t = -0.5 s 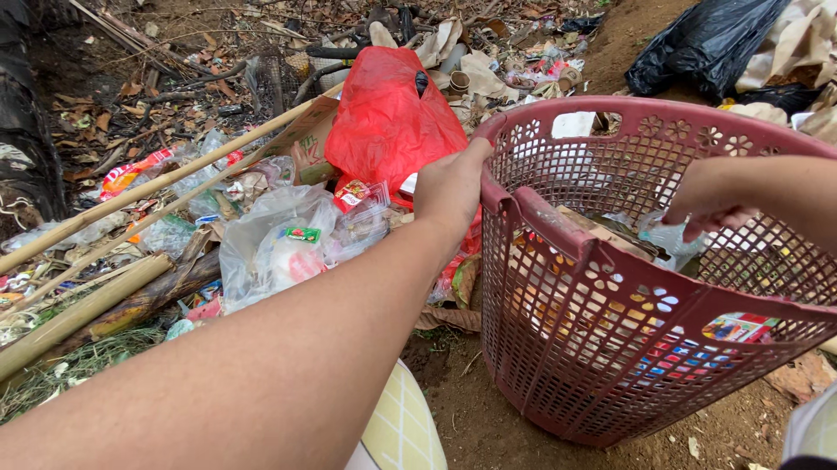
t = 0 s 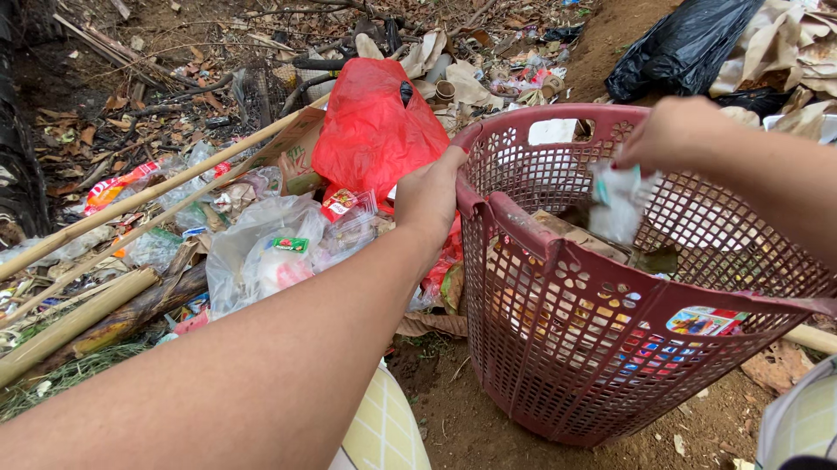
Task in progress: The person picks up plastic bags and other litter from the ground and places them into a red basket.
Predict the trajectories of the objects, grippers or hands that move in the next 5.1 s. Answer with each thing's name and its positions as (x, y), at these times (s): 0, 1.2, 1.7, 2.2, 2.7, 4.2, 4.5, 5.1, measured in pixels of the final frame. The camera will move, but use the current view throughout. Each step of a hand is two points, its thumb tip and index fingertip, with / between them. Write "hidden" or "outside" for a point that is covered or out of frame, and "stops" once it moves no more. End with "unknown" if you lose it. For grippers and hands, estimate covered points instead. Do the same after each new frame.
red perforated plastic basket: (628, 277) (603, 282) stops
small clear plastic bag: (620, 198) (371, 127) (357, 147) (373, 137) (407, 147) hidden hidden hidden
clear plastic cup: (615, 219) (384, 173) (364, 209) (335, 246) (344, 249) hidden hidden (359, 242)
left hand: (461, 153)/(470, 178) (377, 142)/(386, 156) (358, 191)/(350, 198) (340, 237)/(320, 229) (336, 269)/(316, 253) (346, 213)/(307, 156) (415, 210)/(366, 166) (480, 152)/(451, 128)
right hand: (620, 167)/(628, 164) (403, 73)/(413, 70) (376, 95)/(390, 93) (383, 91)/(393, 89) (395, 103)/(408, 96) (351, 171)/(356, 126) (396, 169)/(405, 120) (467, 148)/(474, 103)

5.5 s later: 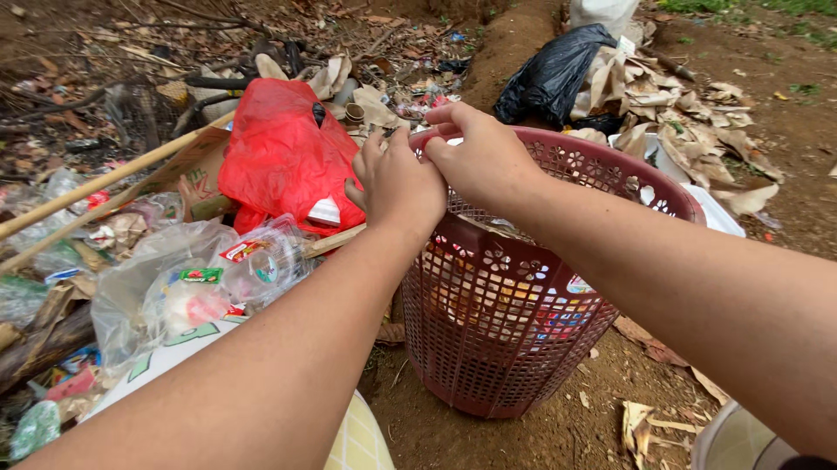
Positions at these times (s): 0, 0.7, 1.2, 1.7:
red perforated plastic basket: (523, 274) (516, 256) (543, 266) (546, 266)
left hand: (430, 153)/(402, 128) (446, 153)/(421, 132) (461, 149)/(428, 135) (470, 153)/(442, 131)
right hand: (431, 144)/(430, 118) (474, 174)/(464, 150) (471, 180)/(454, 160) (479, 184)/(472, 166)

